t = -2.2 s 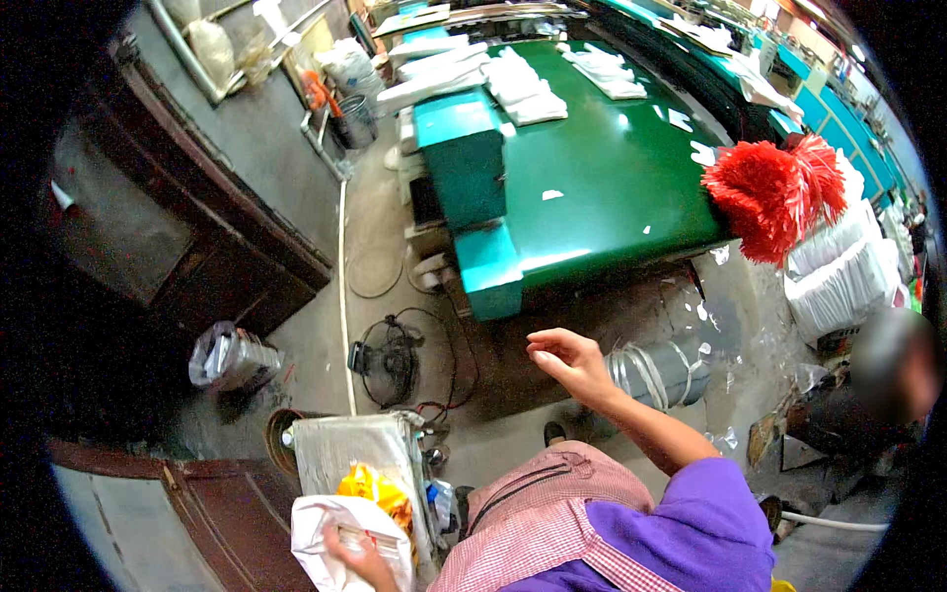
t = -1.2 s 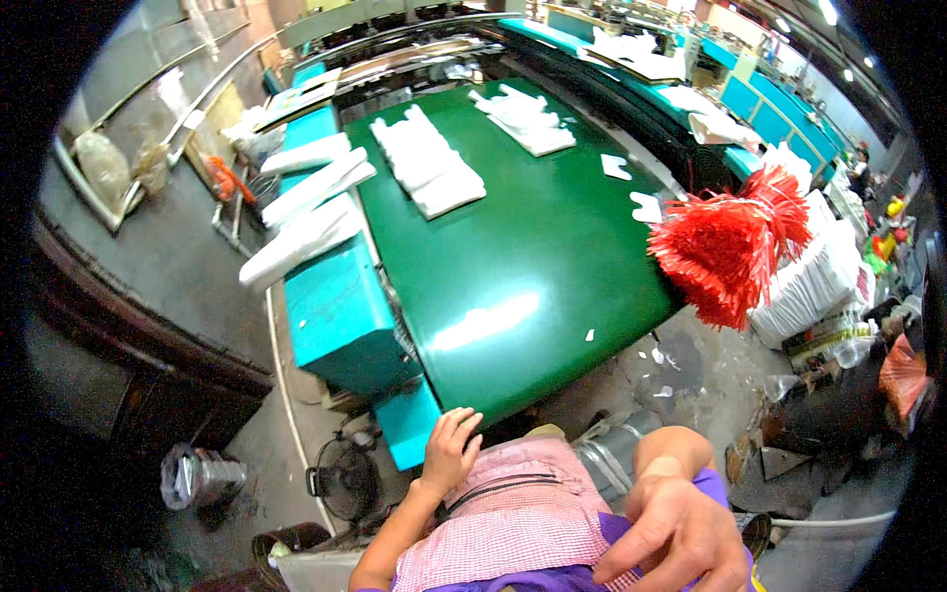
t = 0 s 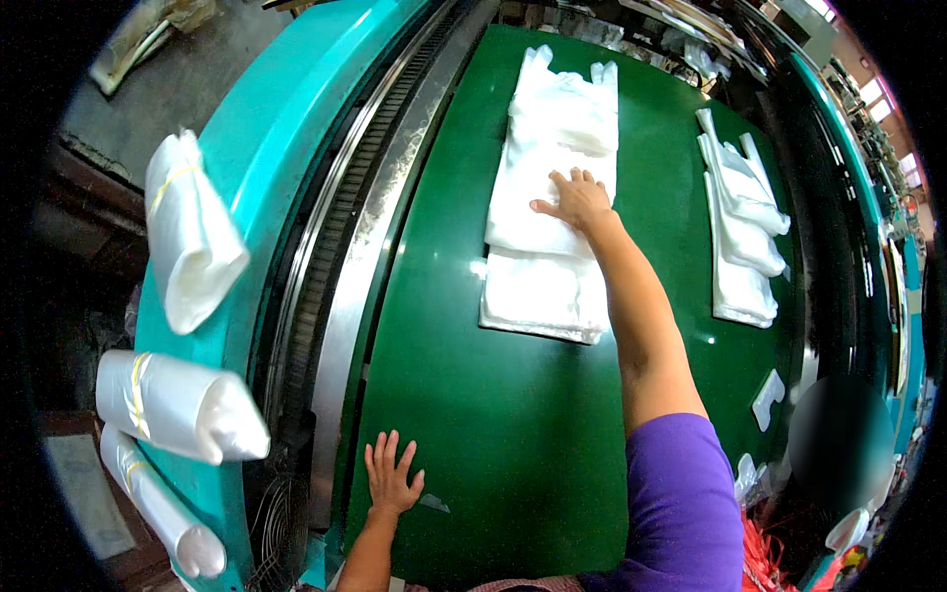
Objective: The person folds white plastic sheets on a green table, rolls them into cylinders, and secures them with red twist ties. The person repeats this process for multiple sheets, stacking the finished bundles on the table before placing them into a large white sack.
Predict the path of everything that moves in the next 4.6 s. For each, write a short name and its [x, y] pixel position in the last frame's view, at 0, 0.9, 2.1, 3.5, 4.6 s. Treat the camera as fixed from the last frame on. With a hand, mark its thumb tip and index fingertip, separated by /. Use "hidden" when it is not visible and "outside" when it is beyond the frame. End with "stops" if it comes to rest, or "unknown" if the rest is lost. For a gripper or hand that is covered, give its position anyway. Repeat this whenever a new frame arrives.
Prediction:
stack of white plastic bags: [553, 207] [502, 463] [582, 327] stops
white plastic bag bundle: hidden [618, 379] [564, 383] [510, 522] [506, 533]
left hand: [420, 471]/[413, 441] [372, 495]/[369, 477] [482, 468]/[472, 437] [489, 542]/[499, 535] [471, 545]/[492, 540]
right hand: [532, 200]/[553, 172] [580, 387]/[594, 359] [586, 468]/[613, 453] [511, 551]/[516, 541] [546, 575]/[544, 538]

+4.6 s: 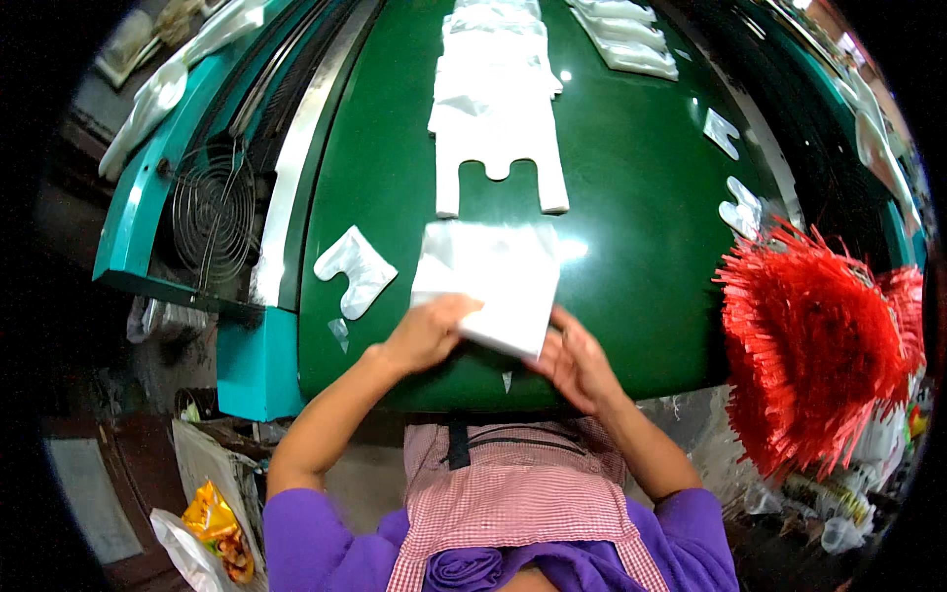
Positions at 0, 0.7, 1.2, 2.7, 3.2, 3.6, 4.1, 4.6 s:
white plastic bag bundle: [488, 284] [508, 346] [530, 342] [526, 360] [539, 345] [435, 380] [379, 373] [311, 257]
red plastic tie: hidden hidden hidden [475, 298] [495, 345] [429, 387] [356, 356] [309, 259]
left hand: [456, 331]/[477, 309] [471, 370]/[485, 353] [466, 333]/[472, 310] [468, 320]/[467, 325] [463, 341]/[458, 342] [418, 312]/[421, 315] [301, 304]/[321, 292] [324, 295]/[293, 239]
right hand: [560, 331]/[546, 305] [551, 367]/[530, 339] [533, 305]/[535, 302] [482, 383]/[489, 374] [479, 342]/[483, 336] [468, 382]/[462, 365] [464, 368]/[430, 338] [387, 307]/[374, 272]

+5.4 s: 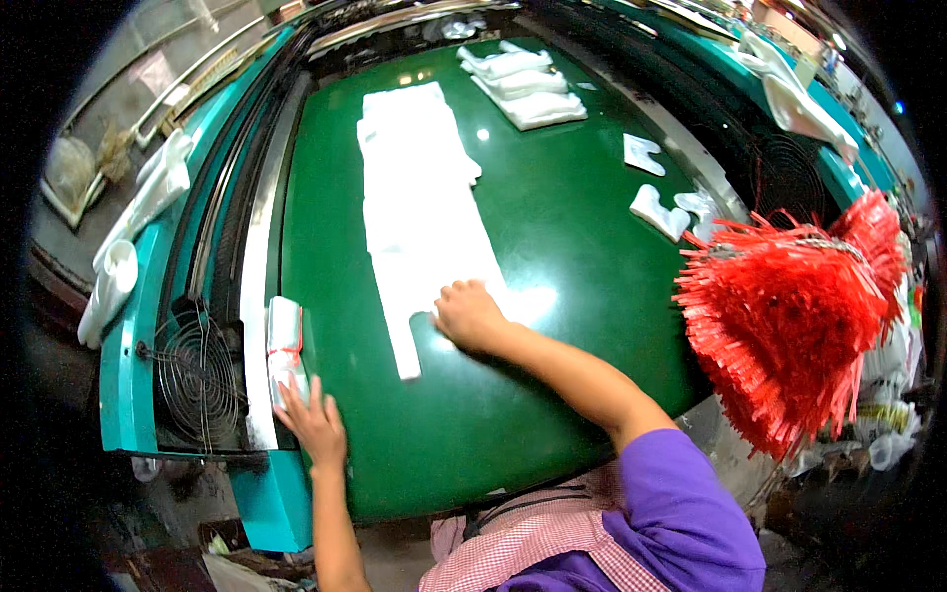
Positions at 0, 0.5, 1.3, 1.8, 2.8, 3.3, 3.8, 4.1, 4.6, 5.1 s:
white plastic bag bundle: [436, 266] [453, 389] [447, 388] [444, 370] [473, 421] [470, 433] [491, 448] [437, 485] [464, 456] [487, 438]
red plastic tie: hidden hidden hidden hidden hidden hidden hidden [539, 333] [457, 413] [436, 412]
left hand: [327, 401]/[316, 381] [425, 509]/[431, 483] [459, 476]/[474, 459] [459, 445]/[461, 419] [451, 438]/[462, 425] [427, 439]/[428, 427] [482, 455]/[476, 435] [427, 487]/[432, 467] [477, 432]/[485, 408] [458, 423]/[454, 425]
right hand: [436, 323]/[449, 313] [564, 467]/[530, 440] [479, 436]/[461, 408] [474, 442]/[461, 396] [514, 427]/[487, 414] [493, 428]/[507, 411] [669, 278]/[664, 277] [473, 470]/[468, 472] [482, 426]/[469, 435] [469, 462]/[475, 458]

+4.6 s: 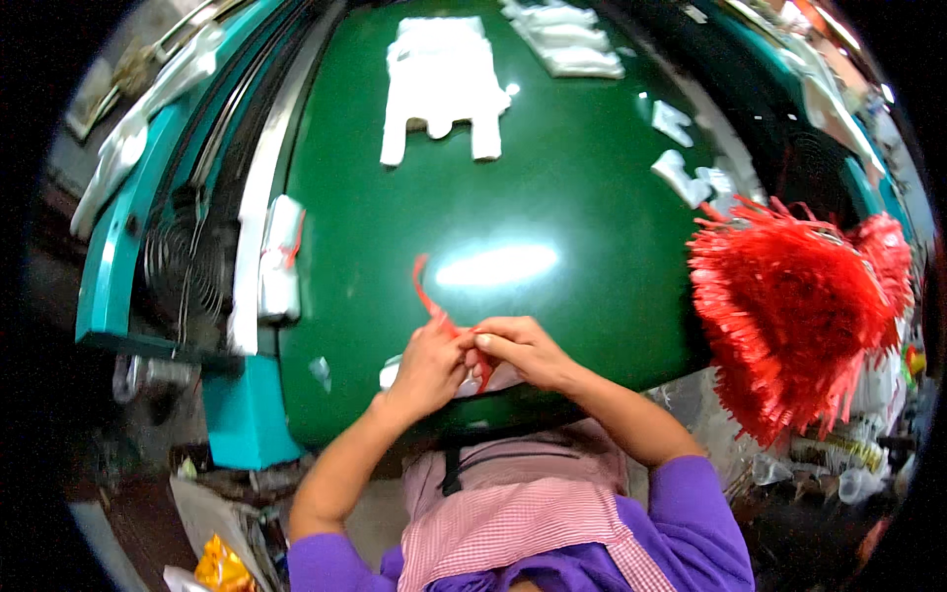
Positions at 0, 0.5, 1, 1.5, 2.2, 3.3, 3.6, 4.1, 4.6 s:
white plastic bag bundle: [451, 379] [482, 366] [449, 379] [304, 249] [307, 238] stops
white plastic bag bundle: hidden hidden hidden hidden [459, 235] [452, 287] [452, 304] [446, 286] [455, 331]
red plastic tie: [451, 329] [431, 327] [435, 372] [308, 246] [311, 229] stops
left hand: [467, 359]/[479, 334] [448, 346]/[444, 348] [394, 321]/[388, 328] [351, 306]/[347, 283] [360, 289]/[352, 265] [452, 344]/[458, 330] [443, 410]/[464, 393] [446, 374]/[457, 346] [418, 378]/[444, 364]
right hand: [475, 348]/[460, 357] [455, 388]/[462, 385] [462, 420]/[459, 404] [358, 261]/[349, 230] [458, 311]/[470, 294] [490, 341]/[483, 327] [471, 382]/[461, 359] [458, 371]/[453, 318] [501, 324]/[488, 295]

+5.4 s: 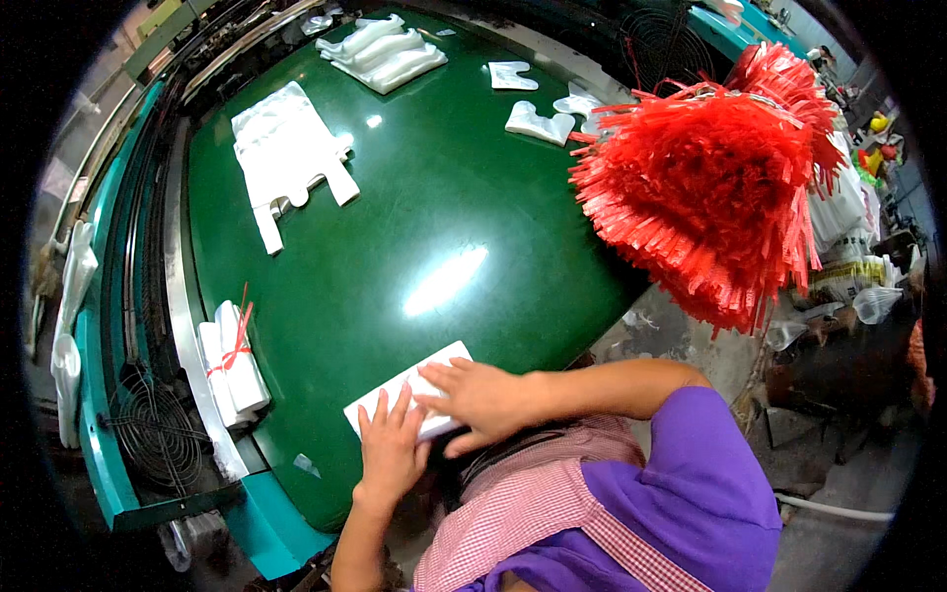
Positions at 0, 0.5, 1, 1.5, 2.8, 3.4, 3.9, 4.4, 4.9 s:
white plastic bag bundle: [410, 397] [438, 386] [396, 438] [391, 404] [406, 399] [247, 338] [252, 332] stops
white plastic bag bundle: hidden hidden hidden hidden hidden hidden [338, 246] [377, 320] [386, 353]
red plastic tie: hidden hidden [505, 257] [357, 389] [403, 396] [258, 331] [260, 329] [262, 318] [262, 318]
left hand: [423, 439]/[420, 412] [414, 410]/[402, 379] [393, 450]/[391, 430] [384, 406]/[381, 382] [405, 396]/[396, 396] [292, 381]/[284, 368] [294, 377]/[281, 356] [434, 469]/[413, 430] [401, 434]/[401, 418]
right hand: [455, 446]/[423, 393] [453, 292]/[446, 281] [431, 319]/[429, 330] [461, 451]/[459, 440] [421, 382]/[421, 381] [291, 284]/[275, 265] [367, 308]/[376, 294] [401, 358]/[371, 311] [510, 388]/[487, 388]

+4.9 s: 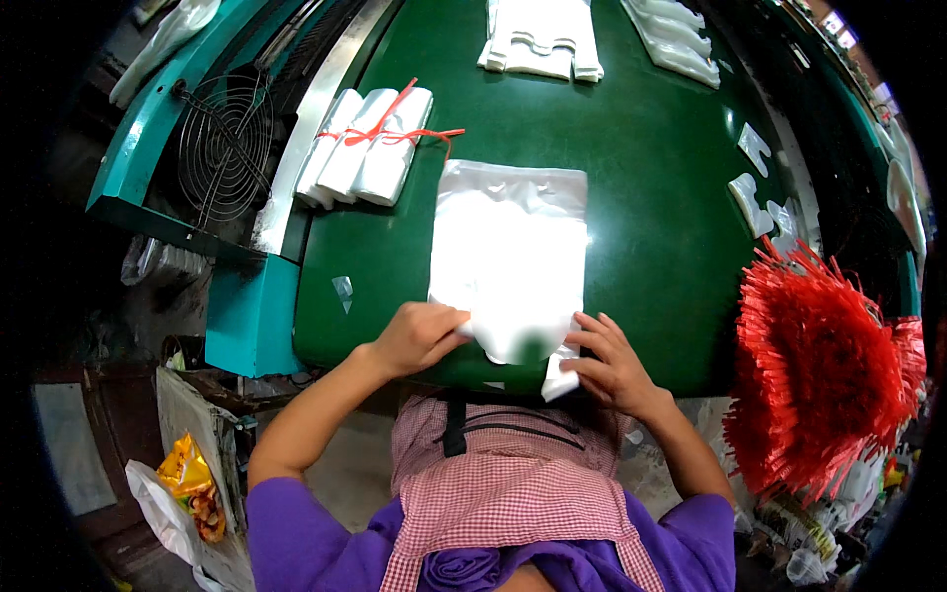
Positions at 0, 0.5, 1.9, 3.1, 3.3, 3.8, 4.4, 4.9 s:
white plastic bag bundle: [509, 259] [506, 252] [509, 280] [501, 330] [473, 329] [446, 334] [444, 292] [521, 321]
red plastic tie: hidden hidden hidden hidden [727, 255] [721, 255] [446, 260] [481, 271]
left hand: [457, 335]/[471, 322] [479, 362]/[499, 343] [489, 312]/[495, 306] [497, 337]/[497, 308] [464, 328]/[467, 310] [439, 334]/[450, 315] [443, 292]/[451, 274] [503, 293]/[508, 292]
right hand: [579, 376]/[566, 361] [514, 333]/[516, 311] [561, 319]/[533, 301] [746, 259]/[739, 252] [702, 235]/[690, 233] [715, 240]/[708, 243] [489, 370]/[496, 361] [520, 335]/[506, 313]

